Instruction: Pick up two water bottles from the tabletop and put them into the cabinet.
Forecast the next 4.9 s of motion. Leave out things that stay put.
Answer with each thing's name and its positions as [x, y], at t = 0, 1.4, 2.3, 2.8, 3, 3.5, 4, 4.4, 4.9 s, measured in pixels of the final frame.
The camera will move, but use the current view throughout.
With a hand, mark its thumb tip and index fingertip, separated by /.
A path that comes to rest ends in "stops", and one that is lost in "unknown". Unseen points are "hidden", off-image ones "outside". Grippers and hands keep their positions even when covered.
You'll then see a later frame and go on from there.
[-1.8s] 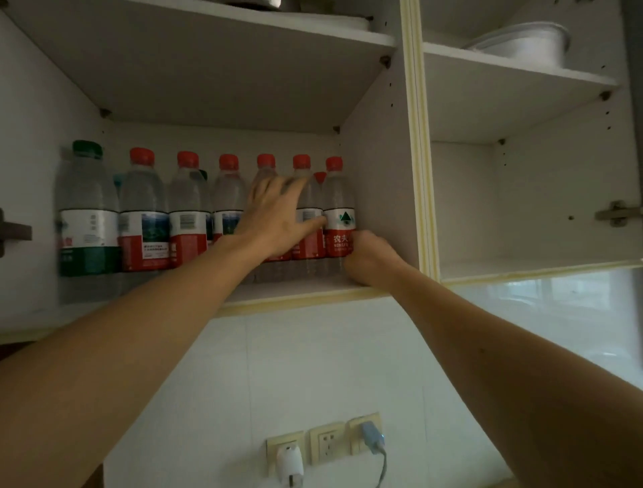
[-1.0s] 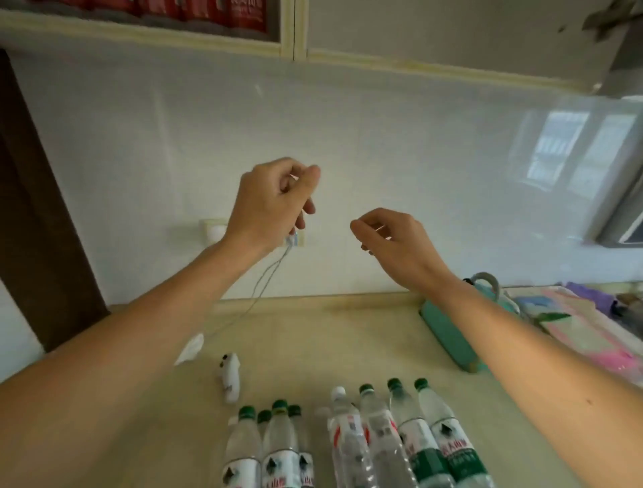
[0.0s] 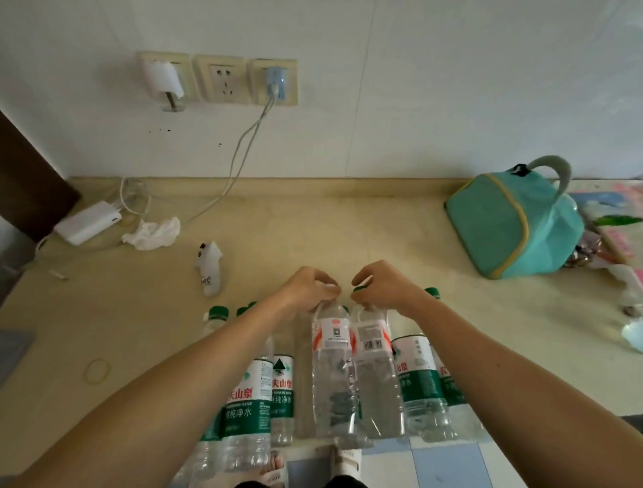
white-capped bottle with red and white label: [334, 367] [341, 224] [372, 129] hidden hidden hidden hidden hidden hidden
green-capped bottle with red and white label: [375, 364] [378, 217] [501, 142] hidden hidden hidden hidden hidden hidden
left hand: [340, 289]/[339, 288] [339, 249]/[304, 216] [359, 176]/[325, 121] unknown
right hand: [354, 297]/[355, 286] [343, 245]/[357, 209] [395, 182]/[432, 137] unknown

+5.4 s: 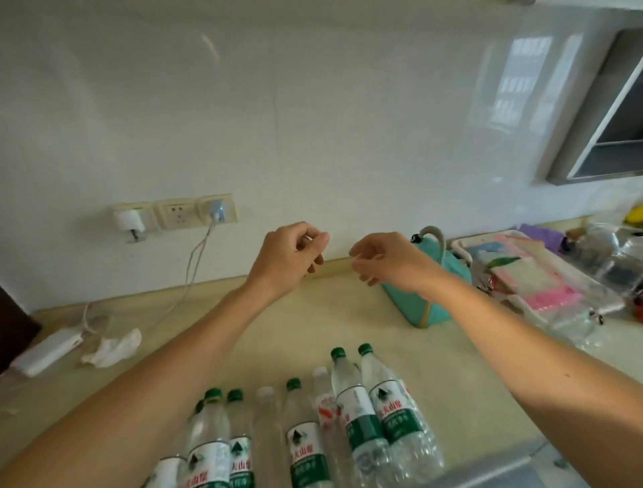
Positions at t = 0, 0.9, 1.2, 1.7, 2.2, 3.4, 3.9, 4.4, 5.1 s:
green-capped bottle with green and white label: [359, 415] [355, 419] [347, 391] [330, 307] [328, 313] [299, 290] [254, 155] outside outside
green-capped bottle with green and white label: [396, 411] [391, 415] [380, 382] [353, 300] [348, 303] [347, 278] [350, 163] outside outside
left hand: [325, 237]/[324, 249] [347, 349]/[338, 350] [335, 324]/[330, 324] [329, 294]/[322, 277] [329, 293]/[322, 277] [318, 302]/[292, 291] [285, 190]/[241, 146] outside outside
right hand: [353, 263]/[352, 256] [358, 352]/[363, 352] [355, 324]/[356, 323] [353, 288]/[351, 273] [345, 285]/[342, 270] [335, 300]/[350, 278] [317, 196]/[350, 160] outside outside

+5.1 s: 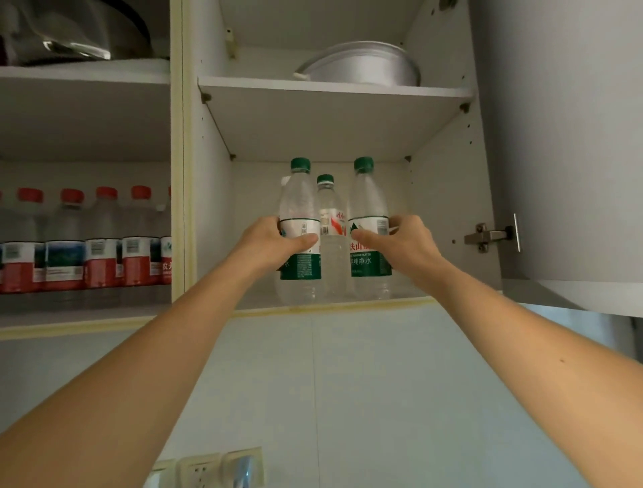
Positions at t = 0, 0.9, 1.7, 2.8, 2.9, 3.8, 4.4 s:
green-capped bottle with green and white label: [299, 233] [324, 240] [318, 249] stops
left hand: [315, 236]/[303, 230] [335, 239]/[318, 233] [187, 334]/[199, 354] outside outside outside outside
right hand: [352, 232]/[370, 235] [350, 241]/[366, 236] [266, 323]/[263, 326] outside outside outside outside

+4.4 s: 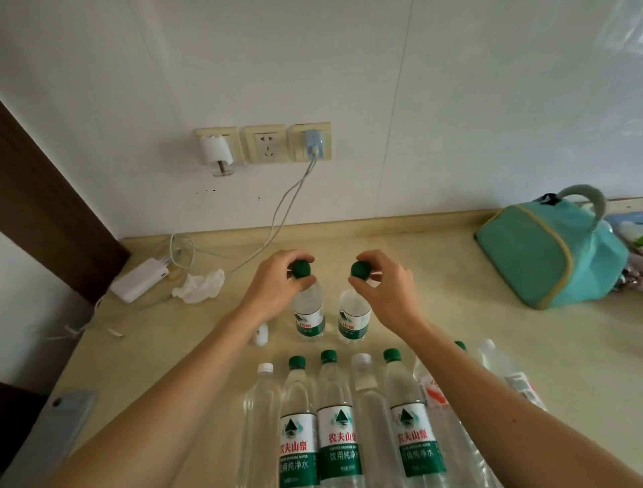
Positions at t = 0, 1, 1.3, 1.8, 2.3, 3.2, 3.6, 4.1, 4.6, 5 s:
green-capped bottle with green and white label: [307, 304] [305, 300] [313, 283] [375, 104] hidden outside outside outside outside outside
green-label bottle with yellow neck ring: [355, 305] [358, 305] [374, 265] [531, 54] hidden outside outside outside outside outside
left hand: [314, 278]/[314, 256] [328, 312]/[299, 294] [339, 295]/[307, 276] [448, 135]/[383, 66] unknown
right hand: [351, 278]/[355, 260] [349, 331]/[354, 302] [363, 294]/[372, 261] [510, 115]/[547, 46] unknown

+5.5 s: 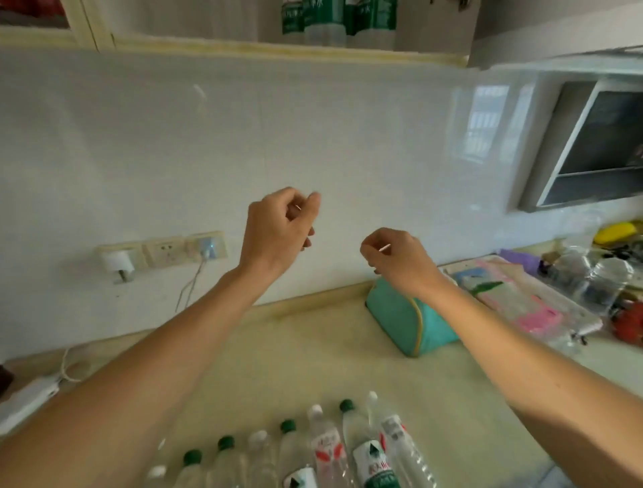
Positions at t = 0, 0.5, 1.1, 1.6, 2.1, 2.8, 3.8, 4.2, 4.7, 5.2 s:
green-capped bottle with green and white label: [368, 453] [368, 453] [374, 465] [363, 363] [375, 379] [365, 391] outside outside outside outside
white-capped bottle with red and white label: [399, 445] [399, 445] [404, 447] [391, 352] [397, 361] [391, 375] outside outside outside outside
left hand: [315, 193]/[310, 217] [337, 371]/[332, 373] [354, 400]/[348, 395] [350, 343]/[347, 326] [373, 377]/[370, 351] [385, 412]/[355, 385] [361, 94]/[315, 25] outside outside outside
right hand: [365, 246]/[361, 250] [373, 369]/[372, 369] [367, 399]/[370, 395] [377, 340]/[377, 321] [393, 365]/[389, 339] [383, 408]/[384, 373] [386, 93]/[414, 44] outside outside outside

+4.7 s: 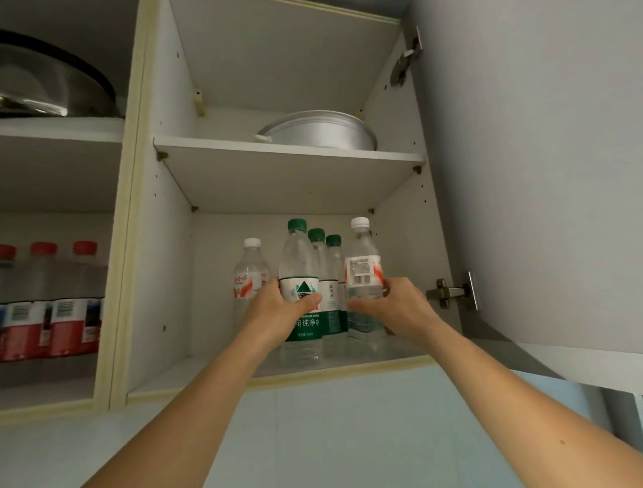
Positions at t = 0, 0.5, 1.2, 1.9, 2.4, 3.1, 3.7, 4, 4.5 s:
white-capped bottle with red and white label: [250, 289] [250, 289] [250, 289] [264, 299] [225, 299] [238, 302] [232, 304] [228, 303] [226, 305]
green-capped bottle with green and white label: [299, 294] [315, 295] [321, 295] [300, 296] [260, 298] [249, 300] [246, 301] [244, 301] [240, 303]
white-capped bottle with red and white label: [365, 282] [375, 289] [379, 287] stops
left hand: [321, 293]/[304, 287] [333, 294]/[316, 287] [327, 297]/[297, 279] [268, 316]/[247, 251] [233, 313]/[214, 256] [225, 338]/[220, 261] [215, 343]/[227, 262] [214, 340]/[226, 266] [214, 336]/[222, 267]
right hand: [347, 304]/[357, 293] [360, 304]/[371, 298] [369, 305]/[389, 278] [286, 316]/[312, 275] [251, 321]/[265, 290] [242, 323]/[248, 307] [238, 324]/[243, 306] [240, 324]/[243, 312] [233, 324]/[242, 307]

